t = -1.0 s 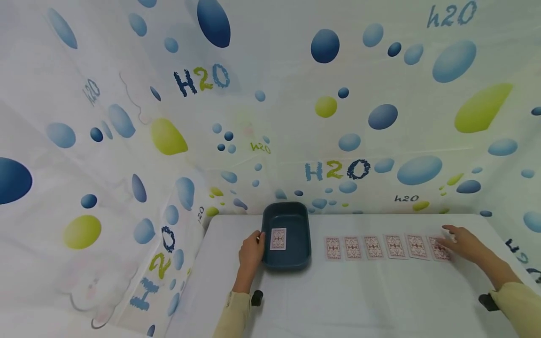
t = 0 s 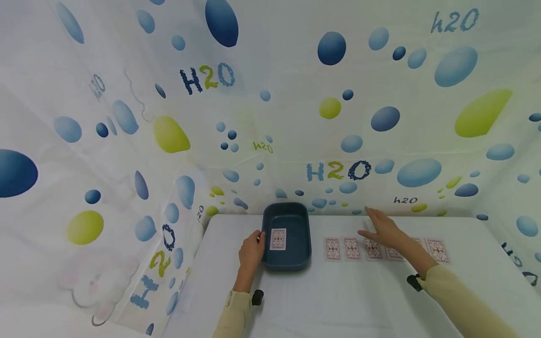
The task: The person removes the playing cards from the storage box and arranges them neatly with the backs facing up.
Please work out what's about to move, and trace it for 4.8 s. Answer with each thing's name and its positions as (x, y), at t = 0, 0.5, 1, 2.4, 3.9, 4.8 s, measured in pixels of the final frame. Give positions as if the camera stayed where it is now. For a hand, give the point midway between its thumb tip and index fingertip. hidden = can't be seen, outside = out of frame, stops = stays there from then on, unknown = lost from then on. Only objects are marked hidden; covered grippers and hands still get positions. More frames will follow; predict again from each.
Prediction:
red-backed playing card: (278, 238) (278, 238) (278, 238) (279, 235) (326, 236) (369, 241)
right hand: (356, 220) (315, 217) (277, 226) (275, 230) (323, 229) (367, 233)

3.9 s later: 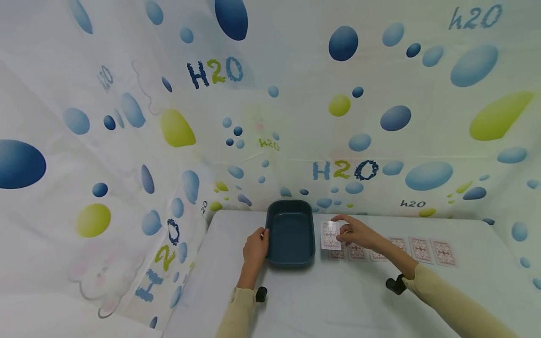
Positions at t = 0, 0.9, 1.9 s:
red-backed playing card: (330, 236) (375, 241) (424, 248)
right hand: (328, 229) (372, 234) (421, 241)

